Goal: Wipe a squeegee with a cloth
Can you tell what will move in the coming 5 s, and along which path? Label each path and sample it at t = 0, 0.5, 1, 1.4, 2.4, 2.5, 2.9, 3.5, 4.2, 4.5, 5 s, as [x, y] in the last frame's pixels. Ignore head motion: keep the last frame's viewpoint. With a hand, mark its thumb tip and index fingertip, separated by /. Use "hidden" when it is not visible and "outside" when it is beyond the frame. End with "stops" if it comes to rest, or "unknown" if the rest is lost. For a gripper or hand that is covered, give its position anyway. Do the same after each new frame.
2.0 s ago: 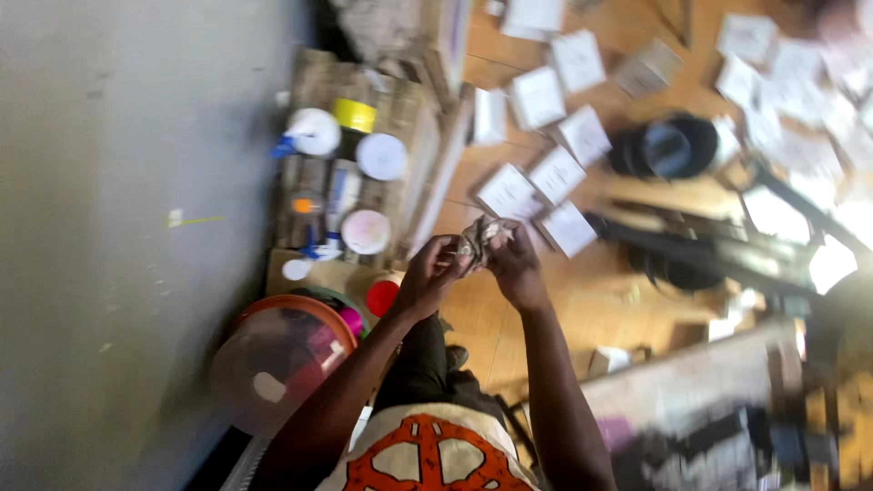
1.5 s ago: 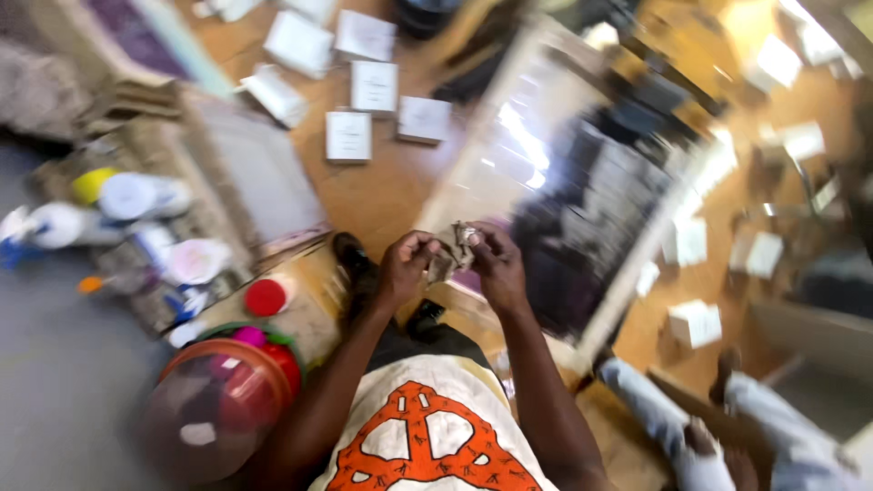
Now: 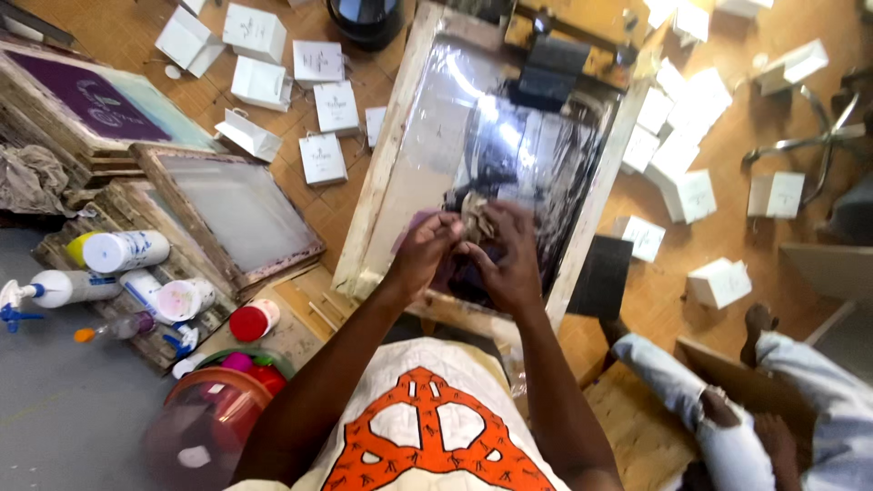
small crumpled stained cloth: [473, 218] [486, 221] [431, 239] [337, 246] [299, 252] [308, 241] [410, 214] [481, 215] [456, 214] [452, 213] [450, 208]
clear plastic bottle with orange cap: [120, 327] [120, 327] [120, 327] [120, 327] [107, 329] [131, 304] [341, 230] [409, 217] [379, 188] [379, 182] [384, 171]
left hand: [460, 224]/[462, 221] [493, 229]/[476, 203] [420, 228]/[416, 225] [289, 256]/[296, 248] [122, 308]/[90, 325] [153, 293]/[118, 300] [368, 249]/[343, 202] [401, 245]/[423, 202] [388, 191]/[420, 178] [388, 183]/[417, 174] [401, 173]/[419, 167]
right hand: [463, 243]/[482, 208] [493, 217]/[485, 218] [431, 242]/[416, 217] [337, 256]/[332, 238] [300, 246]/[299, 242] [308, 238]/[309, 223] [414, 215]/[418, 199] [490, 214]/[489, 197] [463, 211]/[463, 196] [456, 210]/[455, 195] [453, 208]/[452, 193]

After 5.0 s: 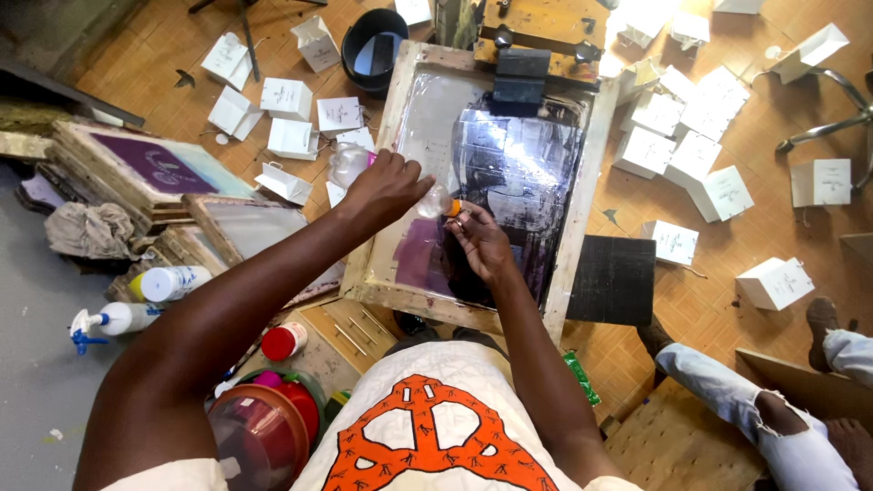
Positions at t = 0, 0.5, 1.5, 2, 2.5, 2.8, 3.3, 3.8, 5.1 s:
small crumpled stained cloth: [460, 217] [460, 211] [451, 221] [442, 224] [439, 221] [443, 219] [449, 214] [469, 205] [683, 285]
clear plastic bottle with orange cap: [390, 184] [388, 185] [375, 195] [362, 201] [360, 191] [367, 192] [376, 180] [393, 191] [611, 286]
left hand: [407, 185]/[424, 178] [410, 184]/[424, 178] [395, 194]/[411, 190] [380, 200]/[398, 193] [375, 192]/[395, 187] [380, 194]/[399, 189] [397, 182]/[404, 182] [397, 213]/[425, 172] [612, 293]/[617, 271]
right hand: [462, 216]/[461, 203] [461, 212]/[461, 199] [452, 218]/[453, 206] [445, 224]/[445, 217] [437, 220]/[439, 210] [446, 219]/[444, 208] [451, 212]/[450, 197] [470, 206]/[466, 194] [689, 295]/[694, 285]

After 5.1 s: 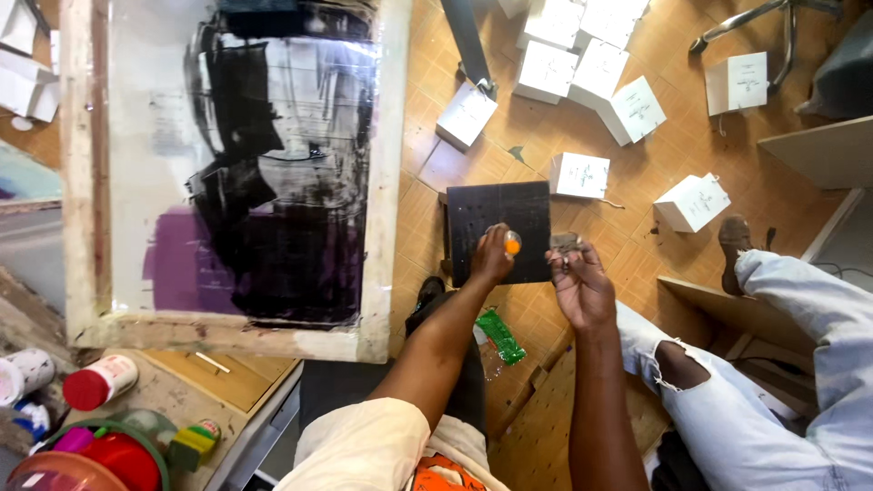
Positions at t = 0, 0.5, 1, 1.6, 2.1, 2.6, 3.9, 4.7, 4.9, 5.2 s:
small crumpled stained cloth: [565, 244] [538, 233] [537, 212] [404, 205] [342, 231] [198, 207] [187, 180] [174, 175] [143, 210] [160, 183]
small dark squeegee: [262, 14] [262, 14] [262, 14] outside outside [123, 198] [172, 199] [172, 201] [178, 198] [185, 202]
left hand: [506, 255]/[508, 229] [515, 263]/[499, 225] [531, 231]/[499, 193] outside [244, 13]/outside [41, 187]/[43, 168] [114, 176]/[111, 186] [121, 176]/[117, 186] [121, 173]/[117, 184] [130, 176]/[128, 185]
right hand: [572, 255]/[576, 243] [546, 243]/[548, 227] [545, 223]/[546, 207] [417, 221]/[415, 198] [349, 248]/[358, 234] [188, 201]/[202, 184] [182, 183]/[185, 195] [166, 174]/[183, 186] [142, 212]/[160, 229] [150, 189]/[175, 205]

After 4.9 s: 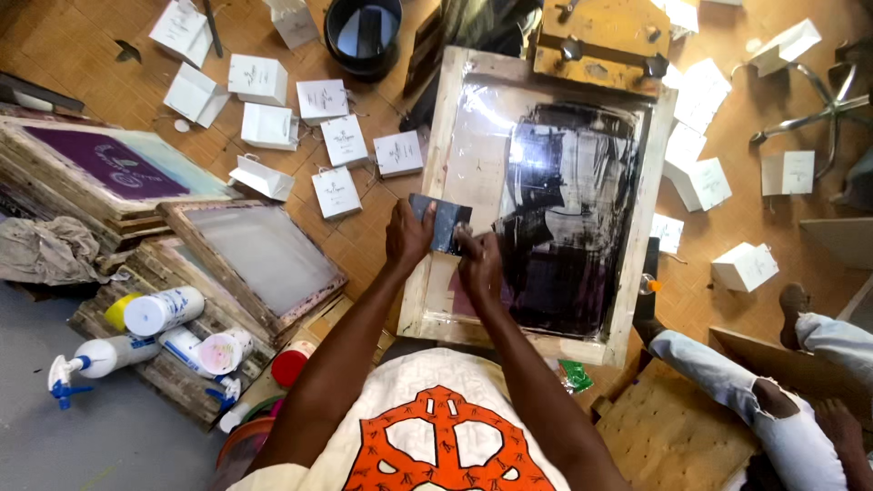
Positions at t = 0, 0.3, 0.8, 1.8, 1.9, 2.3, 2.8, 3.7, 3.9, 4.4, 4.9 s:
small crumpled stained cloth: [462, 235] [470, 216] [467, 210] [464, 214] [465, 235] [496, 237] [483, 233] [494, 219] [478, 237] [475, 239] [472, 241]
left hand: [433, 204]/[412, 210] [433, 207]/[414, 210] [437, 202]/[415, 207] [435, 203]/[415, 208] [436, 203]/[415, 209] [426, 204]/[403, 209] [437, 231]/[439, 245] [446, 222]/[441, 227] [441, 226]/[435, 231] [441, 223]/[440, 229] [426, 227]/[430, 239]
right hand: [463, 236]/[471, 250] [464, 220]/[473, 233] [472, 224]/[460, 219] [473, 225]/[460, 218] [470, 242]/[457, 236] [508, 244]/[508, 232] [473, 246]/[480, 235] [495, 225]/[489, 232] [479, 250]/[486, 232] [480, 239]/[492, 238] [473, 257]/[475, 248]

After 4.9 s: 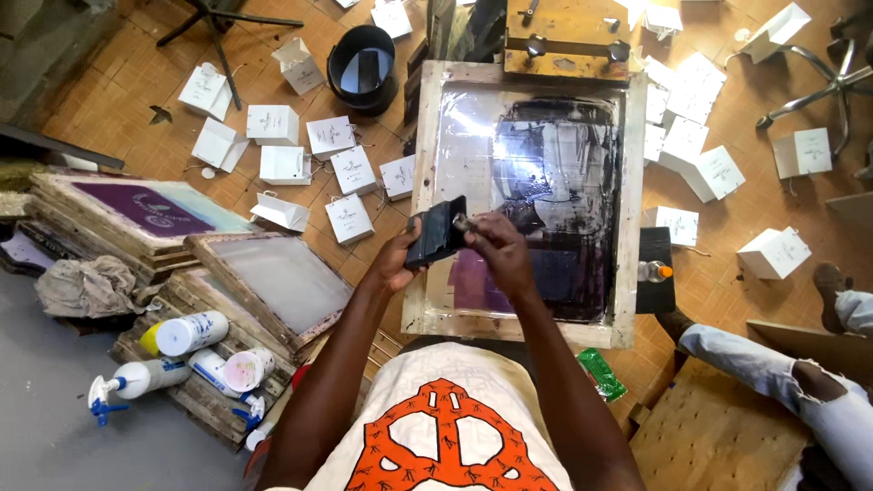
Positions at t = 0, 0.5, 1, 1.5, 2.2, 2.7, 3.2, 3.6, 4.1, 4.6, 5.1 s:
small crumpled stained cloth: [462, 222] [457, 253] [461, 236] [498, 203] [457, 211] [444, 208] [446, 211] [457, 210] [482, 214] [456, 253] [461, 245]
left hand: [421, 218]/[427, 231] [424, 220]/[428, 235] [422, 223]/[424, 236] [421, 226]/[406, 221] [426, 248]/[421, 237] [429, 251]/[422, 229] [430, 250]/[426, 232] [434, 251]/[432, 230] [416, 244]/[424, 222] [421, 219]/[413, 224] [434, 217]/[408, 213]
right hand: [465, 238]/[466, 230] [454, 257]/[457, 259] [471, 242]/[466, 245] [507, 203]/[510, 204] [462, 214]/[466, 192] [441, 219]/[442, 202] [450, 210]/[447, 206] [460, 216]/[456, 218] [481, 225]/[484, 213] [451, 259]/[450, 251] [459, 248]/[455, 242]

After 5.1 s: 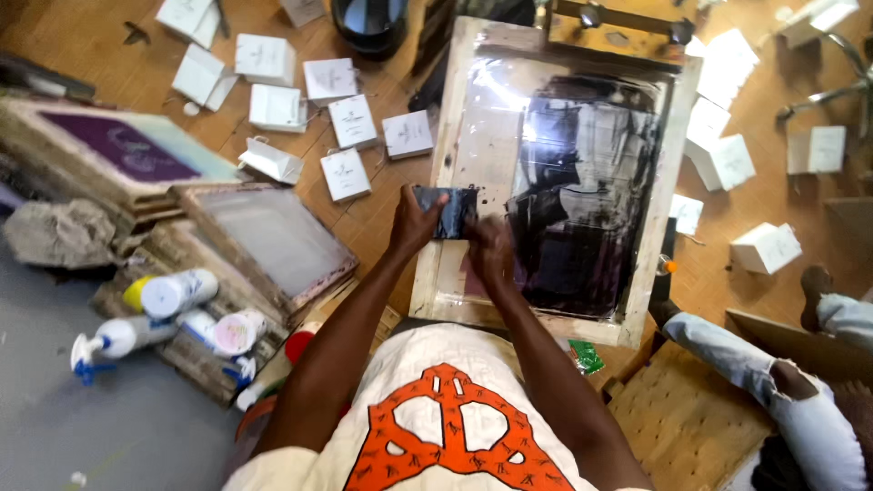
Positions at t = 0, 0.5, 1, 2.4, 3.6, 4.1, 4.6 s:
small crumpled stained cloth: [473, 226] [473, 238] [478, 209] [468, 232] [472, 209] [471, 227] [494, 192]
right hand: [472, 229]/[467, 223] [472, 238]/[472, 238] [480, 213]/[477, 212] [470, 243]/[465, 235] [467, 225]/[464, 238] [473, 241]/[470, 235] [492, 200]/[494, 187]

